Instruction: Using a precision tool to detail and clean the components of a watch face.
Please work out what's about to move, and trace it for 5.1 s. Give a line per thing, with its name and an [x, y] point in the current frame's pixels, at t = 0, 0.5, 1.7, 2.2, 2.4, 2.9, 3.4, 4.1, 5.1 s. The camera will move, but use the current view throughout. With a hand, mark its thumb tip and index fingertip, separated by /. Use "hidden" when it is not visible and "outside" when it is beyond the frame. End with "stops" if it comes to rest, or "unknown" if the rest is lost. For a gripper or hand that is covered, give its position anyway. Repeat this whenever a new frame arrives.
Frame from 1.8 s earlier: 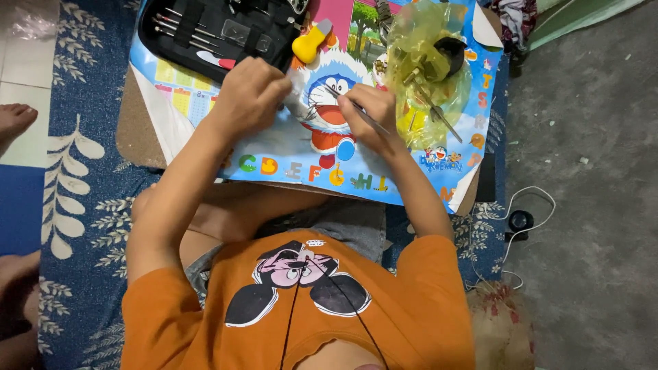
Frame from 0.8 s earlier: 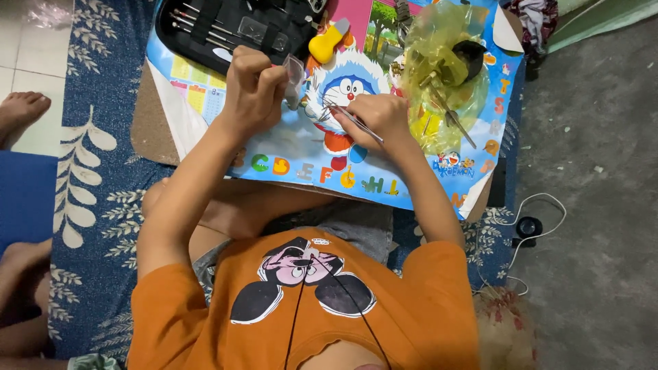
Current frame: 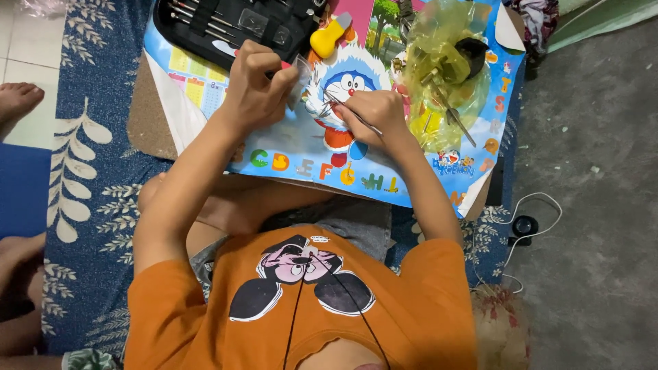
metal tweezers: [355, 114] [365, 118] [352, 127] [365, 110] [372, 115] [373, 95] [350, 102] stops
small clear plastic bag: [300, 79] [310, 89] [318, 92] [325, 104] [316, 95] [291, 73] [265, 23] [276, 34] [288, 50]
left hand: [291, 70]/[294, 74] [307, 90]/[313, 89] [312, 98]/[309, 99] [318, 104]/[321, 100] [316, 102]/[325, 95] [283, 56]/[287, 49] [260, 40]/[265, 31] [271, 39]/[276, 37] [284, 54]/[282, 55]
right hand: [342, 107]/[348, 112] [350, 109]/[353, 113] [333, 119]/[334, 123] [343, 106]/[342, 114] [355, 105]/[359, 121] [364, 91]/[377, 110] [342, 99]/[354, 112] [335, 104]/[344, 115] [339, 107]/[346, 109]

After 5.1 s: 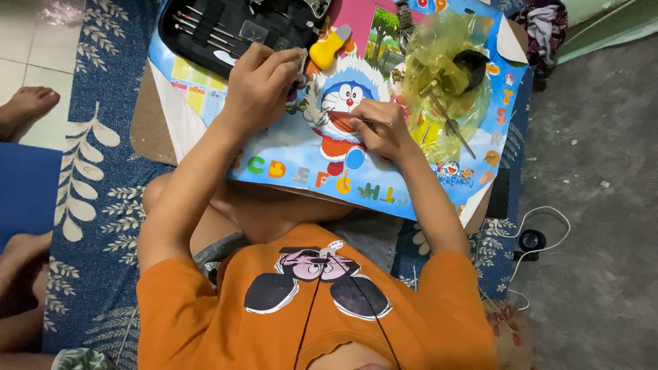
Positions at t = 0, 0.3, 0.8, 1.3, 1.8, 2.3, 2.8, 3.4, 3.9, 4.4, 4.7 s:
metal tweezers: [356, 117] [355, 118] [358, 114] [358, 115] [380, 123] [379, 123] [377, 123] [335, 168] [338, 161] [338, 154] [334, 149]
small clear plastic bag: [299, 66] [302, 68] [305, 71] [304, 71] [327, 97] [326, 108] [322, 105] [294, 71] [293, 69] [297, 71] [298, 72]
left hand: [295, 69]/[294, 71] [297, 72]/[297, 71] [300, 75]/[300, 73] [301, 74]/[300, 74] [316, 106]/[315, 103] [319, 103]/[313, 118] [309, 93]/[313, 100] [285, 59]/[287, 63] [288, 54]/[286, 62] [296, 55]/[293, 58] [294, 57]/[291, 60]
right hand: [348, 121]/[354, 123] [348, 122]/[353, 122] [350, 118]/[352, 120] [352, 119]/[350, 120] [369, 120]/[363, 117] [369, 119]/[357, 124] [365, 121]/[357, 124] [327, 164]/[340, 168] [329, 158]/[335, 159] [330, 153]/[338, 155] [324, 149]/[331, 148]

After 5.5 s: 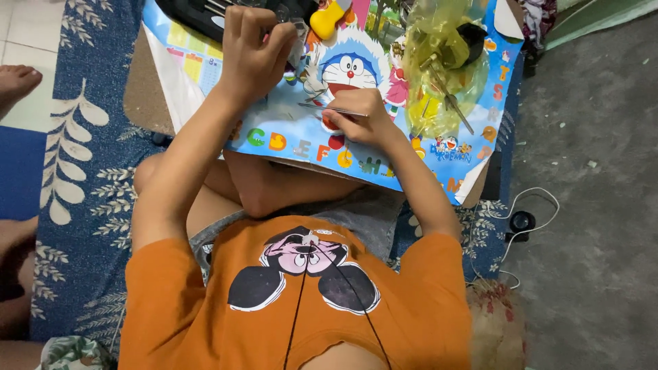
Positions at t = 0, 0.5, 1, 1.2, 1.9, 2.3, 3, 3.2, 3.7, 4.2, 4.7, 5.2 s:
metal tweezers: [334, 110] [383, 71] [372, 69] [380, 74] [318, 122] [319, 121] [375, 85] [380, 85] [361, 96] [358, 92] [356, 91] [373, 88]
small clear plastic bag: [297, 43] [312, 62] [314, 70] [313, 64] [288, 36] [290, 40] [320, 79] [316, 81] [304, 53] [305, 56] [307, 57] [329, 84]
left hand: [296, 25]/[293, 34] [301, 47]/[303, 57] [306, 53]/[309, 65] [303, 49]/[305, 58] [279, 22]/[282, 25] [285, 23]/[286, 29] [318, 75]/[316, 84] [311, 68]/[311, 76] [293, 44]/[298, 53] [295, 45]/[300, 55] [298, 49]/[300, 57] [323, 80]/[315, 90]
right hand: [326, 114]/[330, 118] [384, 69]/[372, 73] [371, 66]/[358, 71] [378, 69]/[368, 73] [315, 121]/[323, 126] [315, 117]/[321, 128] [371, 73]/[365, 94] [380, 74]/[372, 98] [352, 101]/[353, 100] [351, 98]/[350, 95] [351, 95]/[352, 98] [365, 83]/[357, 101]

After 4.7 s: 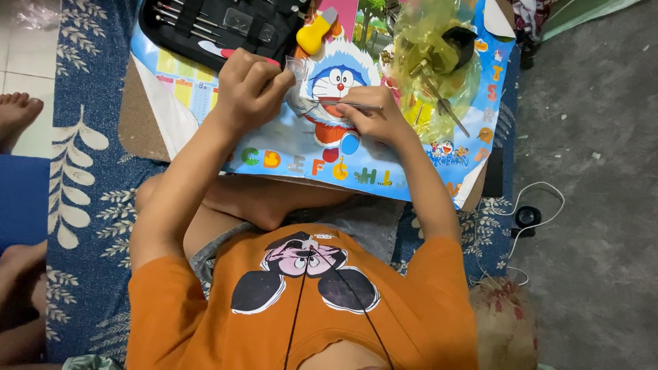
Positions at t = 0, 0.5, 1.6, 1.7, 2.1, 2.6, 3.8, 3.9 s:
metal tweezers: [345, 104] [360, 101] [354, 99] [360, 99] [351, 115] [339, 122] stops
small clear plastic bag: [295, 75] [317, 100] [307, 93] [306, 92] [297, 77] [294, 73] [304, 90] [301, 88]
left hand: [285, 68]/[288, 75] [310, 96]/[303, 106] [302, 88]/[307, 92] [299, 85]/[305, 90] [288, 70]/[290, 78] [284, 65]/[287, 71] [295, 74]/[300, 80] [294, 71]/[298, 78]
right hand: [341, 108]/[342, 111] [351, 96]/[346, 114] [345, 102]/[339, 109] [354, 98]/[345, 110] [345, 114]/[357, 125] [337, 117]/[348, 129] [329, 118]/[341, 130] [327, 119]/[343, 132]

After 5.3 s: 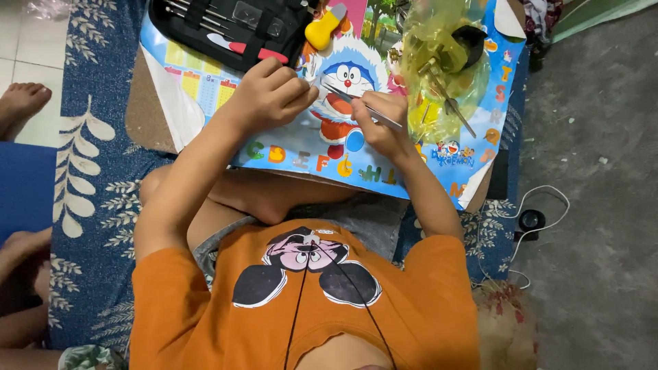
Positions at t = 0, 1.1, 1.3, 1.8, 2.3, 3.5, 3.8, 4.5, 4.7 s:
metal tweezers: [363, 106] [353, 107] [357, 102] [362, 95] [366, 101] [361, 106] [364, 102] [344, 106] [344, 108]
small clear plastic bag: [317, 90] [306, 69] [308, 71] [313, 77] [313, 77] [316, 83] [313, 79] [309, 70] [308, 69]
left hand: [309, 80]/[314, 86] [297, 62]/[300, 70] [302, 63]/[301, 71] [302, 70]/[306, 77] [308, 72]/[306, 79] [309, 79]/[312, 84] [307, 75]/[308, 81] [297, 63]/[301, 70] [297, 63]/[301, 70]
right hand: [356, 104]/[358, 118] [347, 113]/[353, 117] [350, 108]/[356, 112] [352, 94]/[350, 110] [358, 97]/[375, 118] [355, 99]/[365, 115] [357, 99]/[363, 112] [332, 94]/[345, 110] [333, 92]/[344, 110]

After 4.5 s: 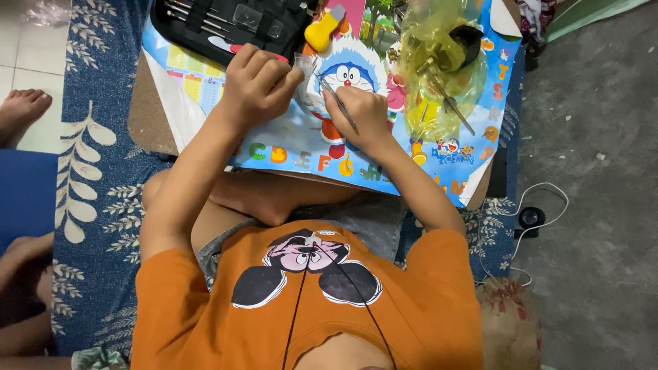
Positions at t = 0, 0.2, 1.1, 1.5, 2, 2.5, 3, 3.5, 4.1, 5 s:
metal tweezers: [340, 105] [341, 106] [327, 107] [328, 106] [342, 110] [341, 111] [350, 105] [342, 111] [345, 100] [343, 107]
left hand: [293, 63]/[297, 70] [293, 62]/[297, 70] [293, 60]/[294, 70] [292, 62]/[295, 68] [303, 71]/[301, 80] [299, 66]/[303, 75] [293, 63]/[298, 71] stops
right hand: [328, 92]/[342, 108] [329, 91]/[341, 109] [320, 94]/[333, 112] [324, 95]/[333, 112] [340, 101]/[345, 120] [335, 106]/[344, 124] [340, 91]/[348, 108] [334, 94]/[345, 114] [345, 100]/[347, 118] [333, 93]/[345, 112]

